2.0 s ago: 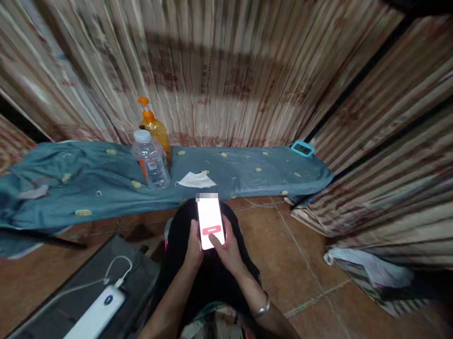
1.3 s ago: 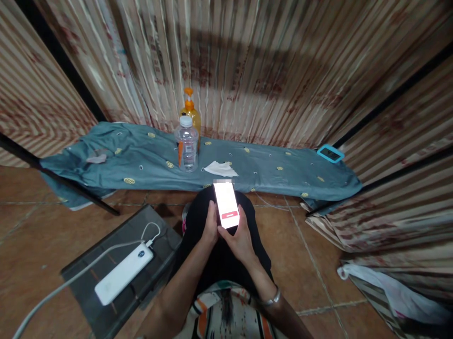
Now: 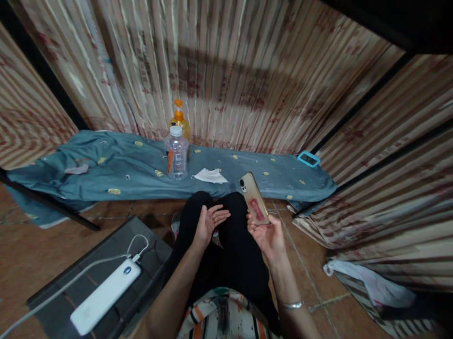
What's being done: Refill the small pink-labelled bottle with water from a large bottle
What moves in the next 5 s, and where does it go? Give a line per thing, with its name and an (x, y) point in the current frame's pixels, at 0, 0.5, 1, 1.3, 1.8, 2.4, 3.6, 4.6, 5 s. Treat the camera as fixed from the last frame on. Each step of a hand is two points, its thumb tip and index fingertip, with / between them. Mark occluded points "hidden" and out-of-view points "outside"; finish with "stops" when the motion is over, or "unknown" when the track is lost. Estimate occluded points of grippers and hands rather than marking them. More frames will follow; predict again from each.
smartphone: (254, 199) (279, 182) (291, 175) (292, 173) stops
left hand: (205, 204)/(223, 207) (209, 203)/(224, 205) (210, 199)/(224, 202) (208, 198)/(222, 201) (208, 199)/(222, 201) (213, 201)/(224, 203) (205, 149)/(175, 131) (191, 153)/(157, 137) (189, 154)/(156, 138)

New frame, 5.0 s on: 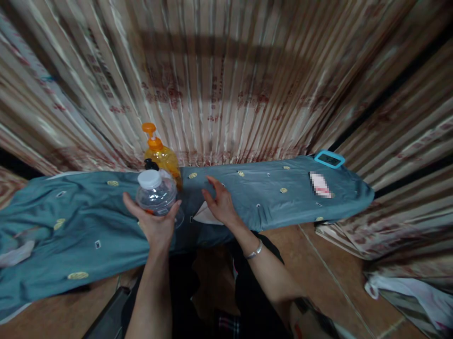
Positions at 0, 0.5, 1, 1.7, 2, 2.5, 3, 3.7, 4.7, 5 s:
large clear plastic bottle: (158, 197) (159, 197) (159, 197) (159, 197) (159, 196) (165, 193) (175, 196) stops
white bottle cap: (149, 179) (153, 179) (152, 179) (152, 179) (152, 178) (160, 178) (171, 180) stops
white paper tissue: (206, 215) (206, 215) (206, 215) (206, 215) (206, 215) (206, 215) (206, 215) (221, 209) (217, 195) (218, 204)
left hand: (181, 201)/(126, 193) (180, 203)/(139, 193) (180, 202)/(142, 194) (179, 201)/(143, 193) (180, 201)/(143, 193) (182, 200)/(147, 191) (191, 204)/(161, 191) stops
right hand: (205, 190)/(208, 177) (203, 216)/(205, 198) (210, 210)/(211, 196) (299, 192)/(305, 190) (300, 193)/(307, 189) (185, 186)/(188, 163) (197, 171)/(193, 166) (222, 202)/(224, 202) (225, 203)/(224, 199) (232, 209)/(228, 197)

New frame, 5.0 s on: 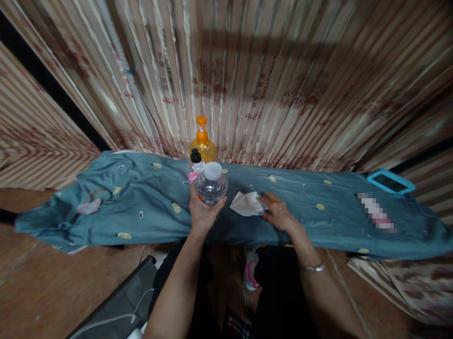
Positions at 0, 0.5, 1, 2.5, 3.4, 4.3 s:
right hand: (259, 211)/(257, 199) (260, 202)/(260, 195) (246, 205)/(248, 206) (212, 178)/(219, 167) (209, 180)/(216, 160) (207, 180)/(217, 161)

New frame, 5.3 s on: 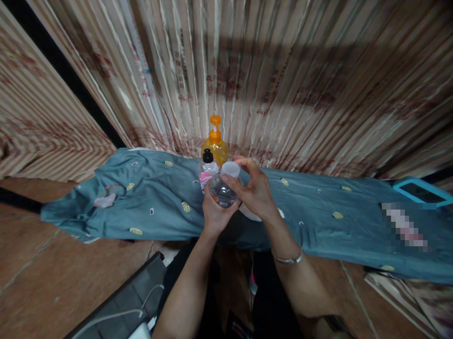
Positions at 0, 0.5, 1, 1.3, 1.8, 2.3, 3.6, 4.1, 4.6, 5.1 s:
white bottle cap: (231, 169) (238, 165) (293, 197) (299, 207) (306, 218) (309, 220) stops
white paper tissue: (251, 213) (251, 213) (251, 213) (251, 213) (265, 211) (261, 207) (275, 210) (276, 225) (271, 206) (265, 208)
left hand: (239, 200)/(214, 180) (238, 200)/(213, 179) (241, 203)/(203, 174) (228, 200)/(188, 174) (260, 221)/(267, 213) (251, 213)/(254, 198) (264, 218)/(265, 214) (260, 217)/(264, 203) (266, 218)/(257, 193) (261, 216)/(245, 184)
right hand: (224, 178)/(232, 166) (230, 172)/(233, 159) (283, 198)/(287, 188) (303, 218)/(304, 213) (299, 219)/(300, 212) (264, 202)/(262, 192) (279, 204)/(282, 205) (276, 222)/(271, 209) (276, 200)/(276, 200) (273, 201)/(275, 197)

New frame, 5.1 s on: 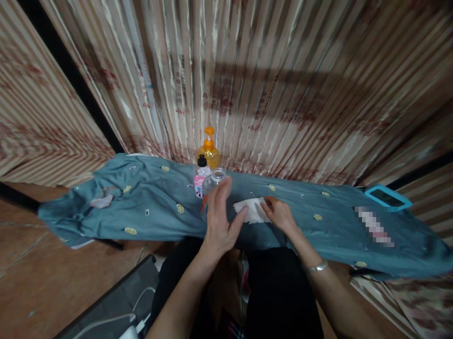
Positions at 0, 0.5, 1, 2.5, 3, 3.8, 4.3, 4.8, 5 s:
white paper tissue: (253, 210) (264, 212) stops
small pink-labelled bottle: (202, 180) (202, 180) (200, 182) (241, 182) (256, 199) (260, 204) stops
black bottle cap: (202, 161) (202, 161) (202, 162) (256, 165) (268, 185) (272, 187) stops
left hand: (244, 209)/(231, 181) (197, 191)/(183, 180) (204, 195)/(189, 182) (269, 235)/(253, 199) (260, 213)/(245, 185) (264, 220)/(252, 192) stops
right hand: (260, 204)/(262, 200) (223, 164)/(221, 158) (203, 161)/(200, 153) (248, 167)/(257, 172) (263, 187)/(265, 185) (270, 190)/(269, 183) stops

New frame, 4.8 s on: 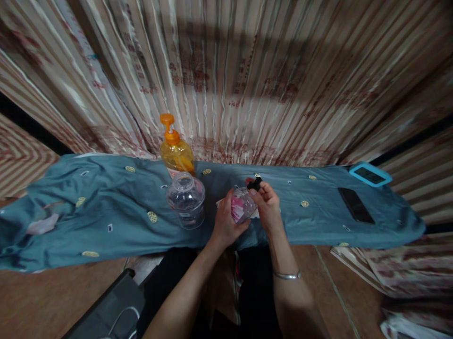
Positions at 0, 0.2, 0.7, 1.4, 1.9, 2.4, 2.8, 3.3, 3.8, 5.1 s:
small pink-labelled bottle: (242, 203) (242, 203) (243, 204) (244, 203) (245, 204) (246, 204) (245, 203) (244, 203) (242, 204) (233, 209)
black bottle cap: (255, 184) (253, 183) (253, 184) (254, 184) (256, 189) (256, 191) (259, 191) (280, 191) (289, 210) (294, 222)
left hand: (249, 220)/(234, 191) (248, 220)/(233, 191) (248, 221)/(235, 191) (248, 221)/(235, 192) (249, 222)/(235, 191) (249, 222)/(236, 191) (248, 221)/(235, 191) (248, 222)/(234, 191) (247, 223)/(231, 192) (248, 231)/(219, 196)
right hand: (251, 190)/(253, 183) (253, 189)/(250, 181) (254, 189)/(250, 181) (250, 189)/(250, 182) (256, 189)/(252, 181) (258, 189)/(254, 182) (257, 188)/(255, 181) (277, 189)/(278, 189) (286, 205)/(289, 203) (228, 206)/(225, 204)

